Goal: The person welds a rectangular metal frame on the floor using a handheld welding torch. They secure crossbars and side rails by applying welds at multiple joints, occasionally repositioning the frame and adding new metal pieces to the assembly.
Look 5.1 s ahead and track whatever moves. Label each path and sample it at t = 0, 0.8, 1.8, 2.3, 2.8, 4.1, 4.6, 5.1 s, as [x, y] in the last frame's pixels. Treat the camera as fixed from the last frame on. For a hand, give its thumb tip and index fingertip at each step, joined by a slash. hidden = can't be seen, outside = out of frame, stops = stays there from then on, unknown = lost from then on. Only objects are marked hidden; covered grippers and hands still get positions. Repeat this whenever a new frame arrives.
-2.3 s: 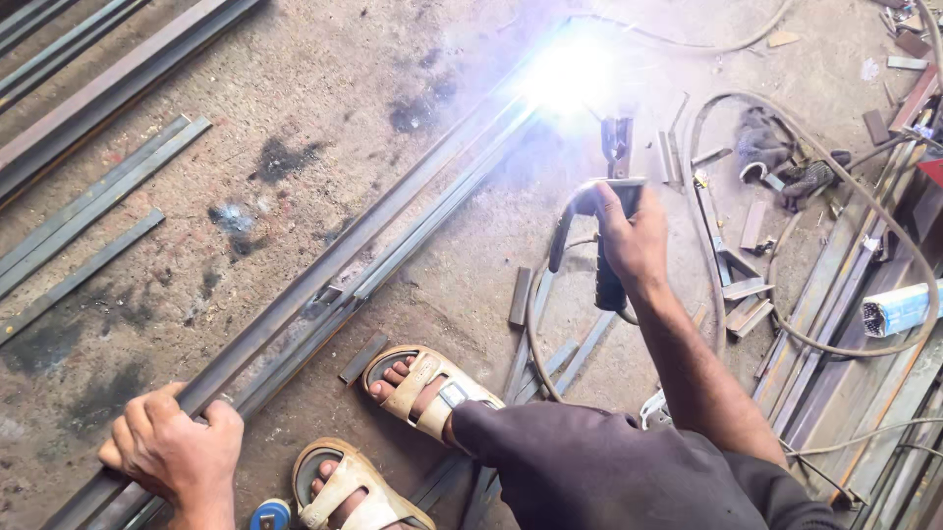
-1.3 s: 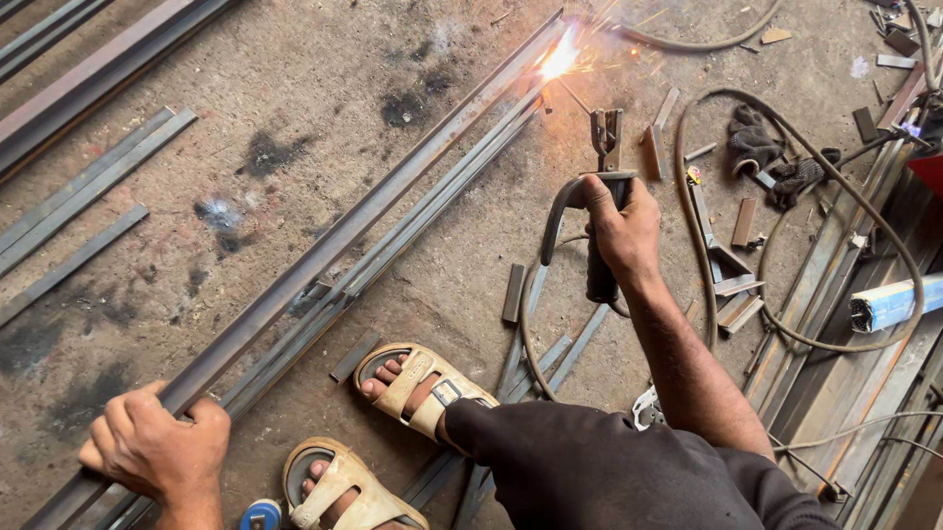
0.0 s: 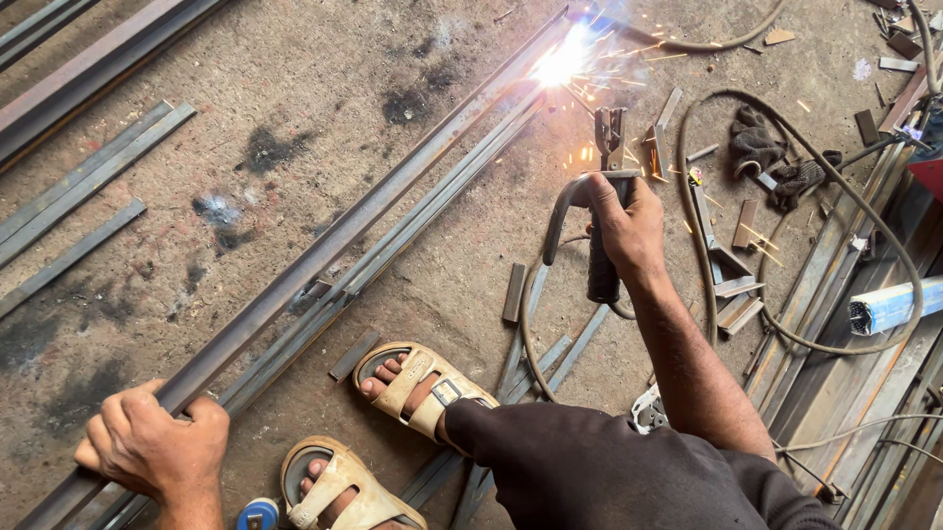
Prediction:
welding torch (black electrode holder): [607, 199] [584, 210] [563, 203] [569, 196] [574, 199] [579, 196] [585, 197] [595, 239]
rectangular metal frame with crossbars: [317, 287] [312, 288] [322, 284] [328, 282] [335, 281] [341, 287] [348, 289] [337, 294]
left hand: [175, 416]/[169, 411] [178, 421]/[173, 413] [195, 414]/[186, 409] [199, 415]/[197, 407] [202, 408]/[198, 402] [206, 412]/[206, 409] [210, 419]/[209, 411] [225, 402]/[207, 390]
right hand: [594, 177]/[592, 188] [563, 204]/[575, 205] [539, 208]/[566, 198] [545, 204]/[578, 203] [552, 209]/[582, 204] [558, 206]/[588, 204] [566, 206]/[588, 204] [573, 242]/[583, 232]

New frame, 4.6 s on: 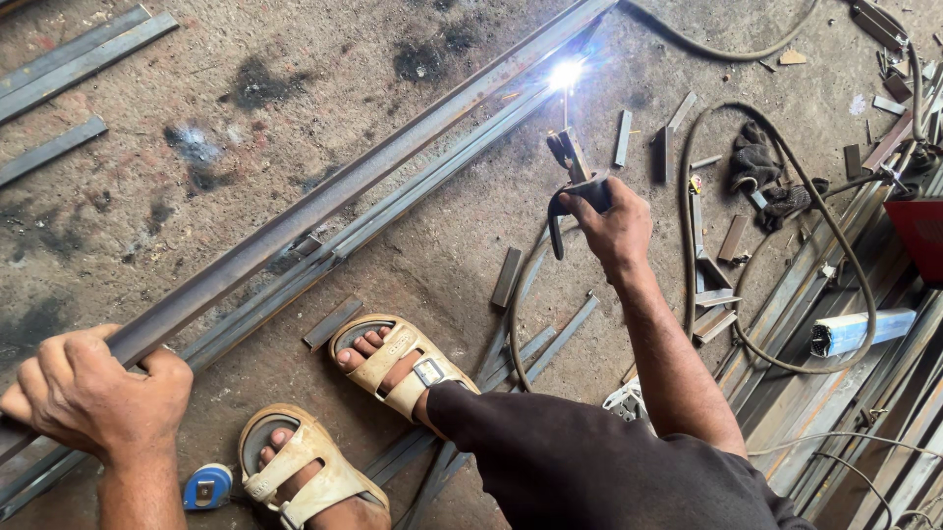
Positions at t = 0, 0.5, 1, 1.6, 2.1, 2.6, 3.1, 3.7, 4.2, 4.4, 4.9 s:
welding torch (black electrode holder): [585, 194] [591, 238] [464, 313] [465, 311] [469, 310] [468, 307] [470, 303] [459, 312] [453, 319] [460, 314] [451, 311]
rectangular metal frame with crossbars: [309, 243] [304, 247] [293, 268] [283, 275] [288, 274] [291, 274] [291, 273] [296, 268] [291, 271] stops
left hand: [117, 375]/[118, 365] [146, 357]/[124, 340] [181, 335]/[121, 326] [189, 336]/[129, 330] [197, 337]/[126, 327] [202, 340]/[129, 330] [200, 339]/[125, 330] [205, 335]/[132, 324] [203, 345]/[130, 336] [191, 349]/[123, 335] [196, 343]/[138, 343]
right hand: [565, 200]/[585, 201] [570, 237]/[579, 229] [457, 336]/[450, 313] [453, 320]/[446, 307] [457, 318]/[453, 305] [458, 317]/[452, 305] [459, 314]/[459, 300] [447, 329]/[441, 302] [441, 342]/[443, 315] [453, 338]/[451, 310] [445, 337]/[437, 306]

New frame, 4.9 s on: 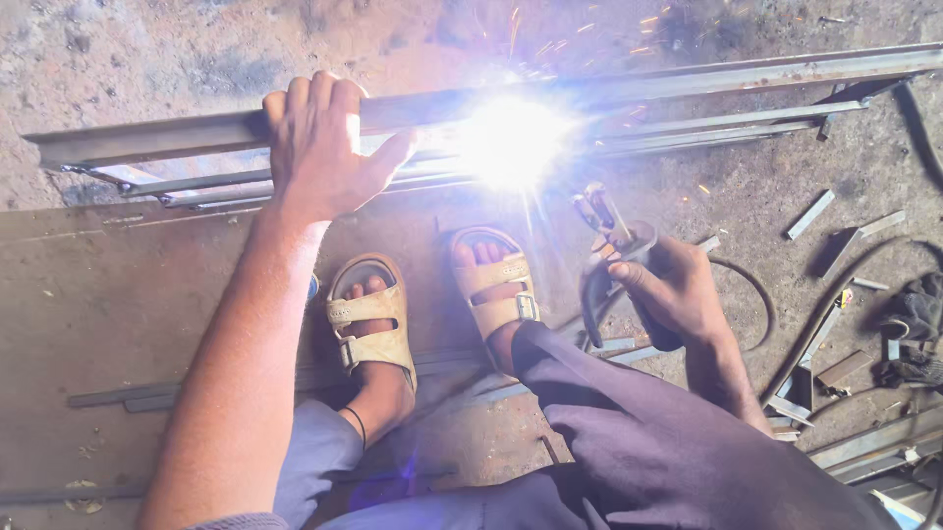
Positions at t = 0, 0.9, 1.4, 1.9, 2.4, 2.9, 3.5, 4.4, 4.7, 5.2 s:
welding torch (black electrode holder): [631, 253] [633, 254] [633, 253] [636, 250] [636, 250] [634, 250] [692, 262] [715, 296] [742, 324] [526, 176]
rectangular metal frame with crossbars: [513, 130] [511, 129] [512, 130] [516, 127] [520, 126] [520, 127] [526, 126] [566, 125] [615, 143] [615, 143]
left hand: [411, 143]/[359, 113] [416, 147]/[354, 116] [414, 150]/[356, 113] [416, 149]/[358, 109] [420, 147]/[360, 102] [421, 149]/[360, 101] [419, 142]/[359, 98] [399, 129]/[341, 63] [310, 170]/[231, 51] outside
right hand: [615, 271]/[613, 242] [619, 262]/[615, 236] [622, 258]/[615, 242] [623, 255]/[617, 240] [622, 256]/[618, 237] [618, 257]/[620, 226] [683, 263]/[682, 244] [685, 308]/[749, 300] [707, 350]/[752, 343] [543, 263]/[560, 191]

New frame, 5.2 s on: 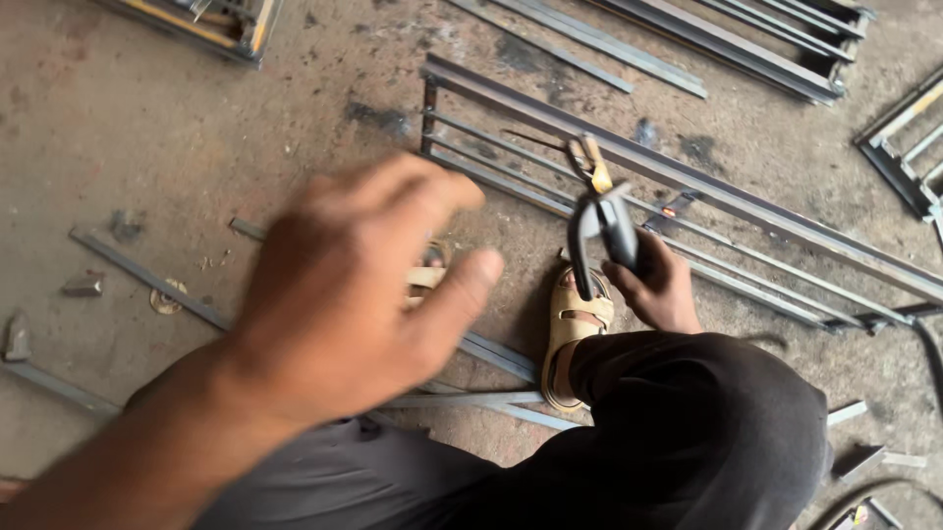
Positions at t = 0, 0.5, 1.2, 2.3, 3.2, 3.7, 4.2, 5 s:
welding torch (black electrode holder): [611, 218] [435, 190] [435, 208] [424, 197] [447, 190] [788, 323] [884, 483] outside
rectangular metal frame with crossbars: [670, 209] [670, 209] [670, 209] [670, 209] [670, 209] [670, 209] [670, 209] [637, 164]
left hand: [499, 258]/[475, 191] [304, 229]/[271, 181] [374, 247]/[332, 257] [373, 252]/[343, 205] [387, 248]/[356, 245] [470, 200]/[461, 157] [485, 145]/[494, 96] [449, 138]/[442, 115]
right hand: [607, 269]/[623, 237] [506, 230]/[521, 195] [510, 244]/[512, 200] [504, 239]/[521, 200] [508, 224]/[530, 189] [739, 375]/[780, 359] [815, 527]/[843, 504] [734, 237]/[751, 246]

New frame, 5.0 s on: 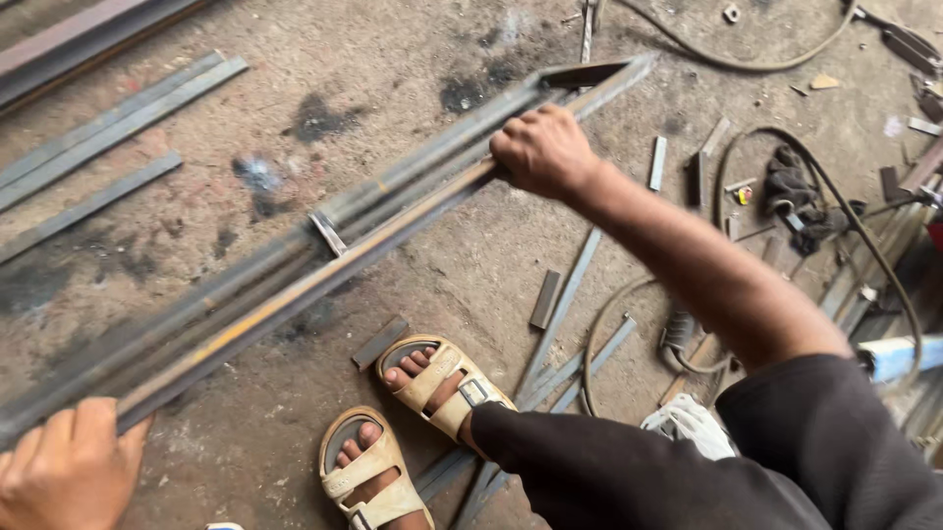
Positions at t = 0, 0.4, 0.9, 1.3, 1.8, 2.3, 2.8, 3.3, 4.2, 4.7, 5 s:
welding torch (black electrode holder): [682, 321] [682, 321] [682, 321] [736, 230] [750, 210] [848, 38] [905, 12] outside [799, 1] [790, 13] [797, 14]
rectangular metal frame with crossbars: [332, 240] [295, 244] [329, 196] stops
left hand: [148, 424]/[103, 436] [181, 430]/[118, 410] [208, 430]/[154, 411] [247, 420]/[197, 402] [264, 392]/[219, 369] [284, 423]/[228, 385] [294, 411]/[238, 373] [297, 417]/[240, 380] [300, 422]/[242, 388] stops
right hand: [491, 163]/[512, 156] [471, 234]/[478, 173] [565, 224]/[591, 203] [689, 247]/[731, 256] [700, 220]/[722, 223] [681, 144]/[676, 148] [673, 150]/[659, 152] [664, 149]/[655, 152] [650, 143]/[640, 143] stops

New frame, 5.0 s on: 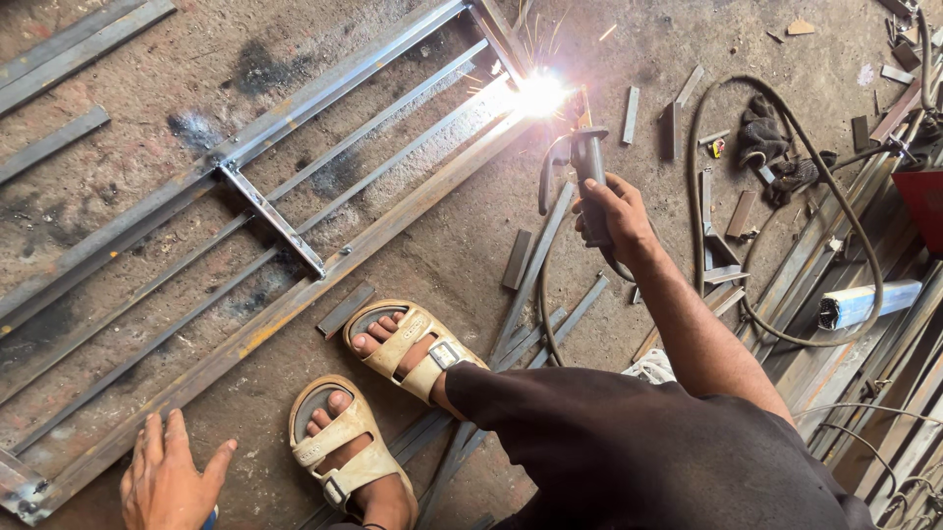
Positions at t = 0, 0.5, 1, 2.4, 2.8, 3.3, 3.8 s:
welding torch (black electrode holder): [591, 169] [567, 53] [555, 57] [550, 67] stops
left hand: [233, 445]/[169, 410] [238, 441]/[183, 402] [240, 442]/[185, 404] [251, 445]/[200, 412] [253, 449]/[201, 415] [256, 450]/[205, 414] [263, 453]/[211, 421]
right hand: [588, 183]/[583, 180] [562, 90]/[578, 83] [554, 106]/[579, 86] [552, 115]/[574, 94] stops

